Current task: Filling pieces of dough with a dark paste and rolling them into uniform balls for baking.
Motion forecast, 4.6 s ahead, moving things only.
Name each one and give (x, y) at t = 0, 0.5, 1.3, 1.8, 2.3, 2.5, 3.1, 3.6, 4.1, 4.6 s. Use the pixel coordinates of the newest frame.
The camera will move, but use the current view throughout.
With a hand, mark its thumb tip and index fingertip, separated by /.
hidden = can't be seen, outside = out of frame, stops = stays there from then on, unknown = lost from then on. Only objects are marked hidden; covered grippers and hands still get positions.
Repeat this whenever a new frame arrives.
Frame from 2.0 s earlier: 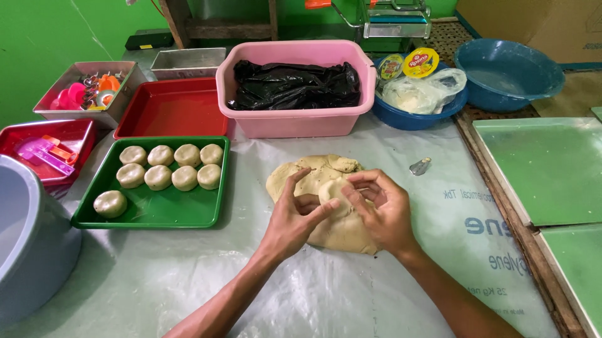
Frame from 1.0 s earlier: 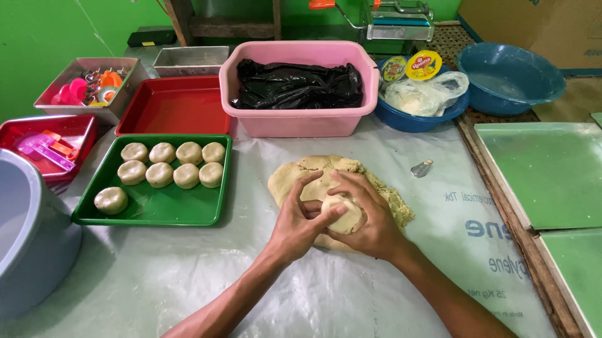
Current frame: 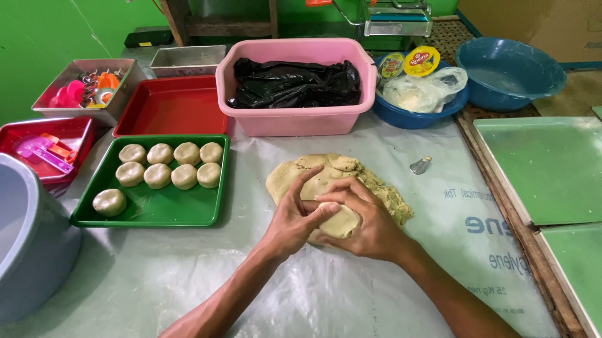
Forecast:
left hand: (334, 207)/(319, 171) (350, 228)/(329, 172) (360, 239)/(337, 168) (348, 222)/(325, 173) (348, 229)/(322, 168) (342, 210)/(323, 169) (351, 238)/(326, 173) (322, 201)/(323, 178) (326, 196)/(313, 170) (336, 210)/(321, 176)
right hand: (319, 240)/(317, 197) (329, 225)/(340, 197) (326, 237)/(323, 194) (322, 224)/(321, 195) (326, 230)/(324, 194) (325, 229)/(326, 180) (329, 235)/(324, 195) (319, 234)/(331, 212) (327, 235)/(325, 181) (320, 231)/(336, 193)

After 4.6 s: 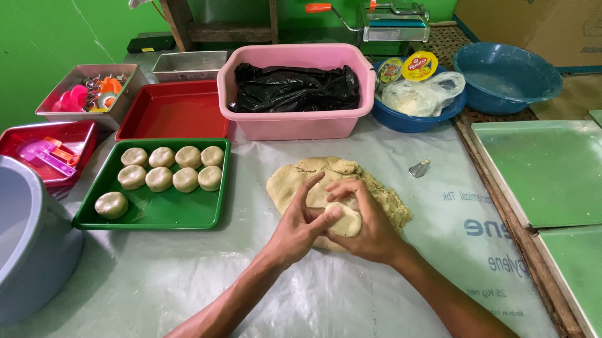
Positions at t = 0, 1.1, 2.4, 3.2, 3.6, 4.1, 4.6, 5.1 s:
small piece of beige dough: (343, 220) (335, 213) (328, 192) (334, 177) (318, 185) (315, 190) (306, 189) (358, 179)
left hand: (334, 212)/(319, 179) (311, 181)/(315, 171) (291, 158)/(301, 136) (303, 154)/(322, 142) (293, 151)/(333, 139) (298, 152)/(326, 167) (269, 152)/(314, 162) (289, 149)/(323, 149)
right hand: (318, 233)/(333, 195) (318, 228)/(318, 198) (319, 187)/(316, 157) (353, 166)/(335, 149) (317, 182)/(316, 157) (351, 174)/(350, 142) (332, 190)/(325, 168) (343, 166)/(339, 171)

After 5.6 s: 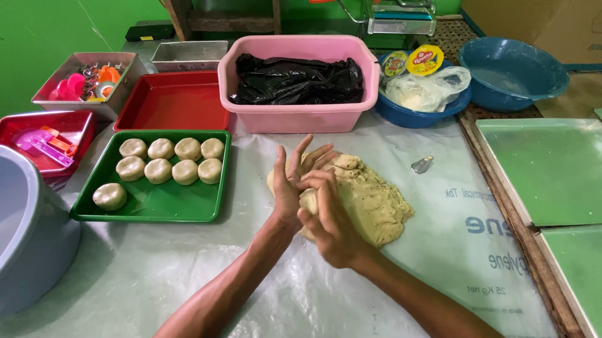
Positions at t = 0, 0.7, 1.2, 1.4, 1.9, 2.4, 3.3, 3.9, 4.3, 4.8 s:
small piece of beige dough: (309, 201) (315, 185) (335, 187) (355, 183) (341, 182) (329, 170) (330, 174) (326, 173) (324, 171) (321, 169)
left hand: (276, 148)/(312, 134) (300, 151)/(322, 158) (292, 157)/(329, 151) (300, 151)/(325, 153) (291, 151)/(324, 152) (342, 182)/(336, 159) (317, 161)/(340, 175) (305, 158)/(337, 174) (302, 157)/(338, 169) (319, 162)/(338, 174)
right hand: (302, 209)/(298, 189) (350, 178)/(344, 150) (316, 185)/(317, 168) (346, 166)/(338, 182) (348, 175)/(331, 164) (320, 188)/(328, 153) (317, 188)/(321, 156) (335, 175)/(320, 157) (334, 180)/(320, 155) (334, 168)/(333, 165)

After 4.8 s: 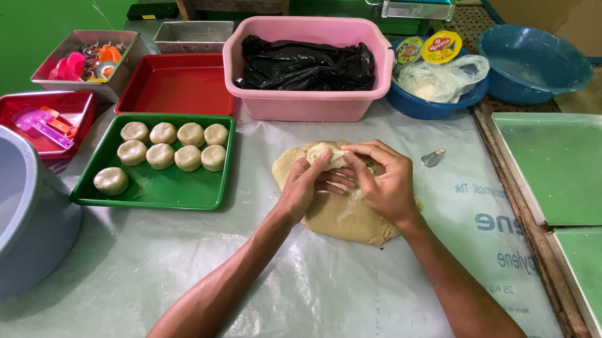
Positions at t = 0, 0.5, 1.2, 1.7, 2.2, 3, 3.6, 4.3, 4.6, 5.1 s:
small piece of beige dough: (328, 157) (331, 156) (320, 158) (319, 163) (320, 163) (322, 164) (331, 167) (327, 165) (345, 187) (347, 214)
left hand: (327, 150)/(346, 163) (319, 146)/(345, 157) (334, 165)/(336, 174) (323, 154)/(334, 166) (324, 152)/(336, 164) (314, 144)/(337, 164) (335, 160)/(344, 180) (338, 166)/(333, 190) (341, 164)/(333, 209) (290, 137)/(321, 150)
right hand: (344, 156)/(342, 153) (357, 149)/(349, 143) (354, 173)/(350, 164) (347, 192)/(353, 188) (348, 189)/(354, 189) (353, 211)/(355, 210) (345, 186)/(348, 173) (362, 183)/(357, 169) (346, 195)/(338, 167) (353, 222)/(354, 214)

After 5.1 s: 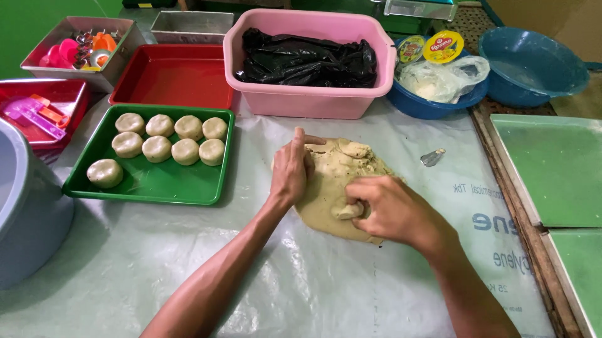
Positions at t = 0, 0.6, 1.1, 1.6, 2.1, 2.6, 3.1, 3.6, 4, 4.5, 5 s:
small piece of beige dough: (349, 210) (353, 191) (349, 196) (368, 157) (334, 173) (329, 167) (395, 172) (392, 170) (325, 171) (319, 166) (343, 173)
left hand: (294, 130)/(324, 145) (303, 131)/(327, 146) (313, 133)/(332, 149) (322, 140)/(331, 149) (341, 149)/(357, 148) (335, 131)/(344, 160) (312, 133)/(349, 143) (321, 143)/(342, 129) (326, 144)/(343, 126) (331, 142)/(332, 132) (311, 140)/(332, 128)
right hand: (354, 218)/(356, 210) (352, 205)/(353, 195) (351, 202)/(351, 194) (367, 162)/(370, 164) (351, 167)/(353, 163) (350, 166)/(351, 148) (374, 150)/(372, 165) (412, 133)/(389, 169) (329, 182)/(326, 153) (348, 185)/(352, 134) (329, 184)/(335, 153)

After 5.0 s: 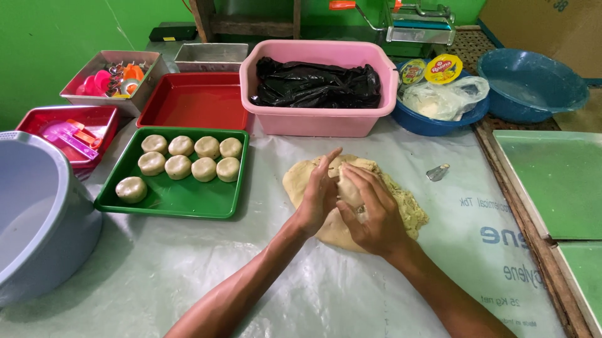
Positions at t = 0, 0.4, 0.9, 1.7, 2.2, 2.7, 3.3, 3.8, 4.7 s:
small piece of beige dough: (349, 190) (387, 172) (336, 207) (323, 210) (367, 215) (346, 208) (311, 207) (316, 206) (326, 205)
left hand: (319, 159)/(338, 148) (349, 159)/(346, 154) (300, 147)/(334, 132) (309, 166)/(296, 121) (376, 235)/(348, 150) (345, 187)/(320, 141) (287, 164)/(268, 120) (374, 253)/(357, 153) (316, 175)/(293, 129)
right hand: (336, 200)/(341, 171) (376, 161)/(378, 144) (323, 207)/(327, 208) (329, 206)/(327, 173) (386, 178)/(362, 149) (367, 195)/(346, 150) (313, 222)/(312, 180) (374, 182)/(346, 163) (317, 230)/(316, 189)

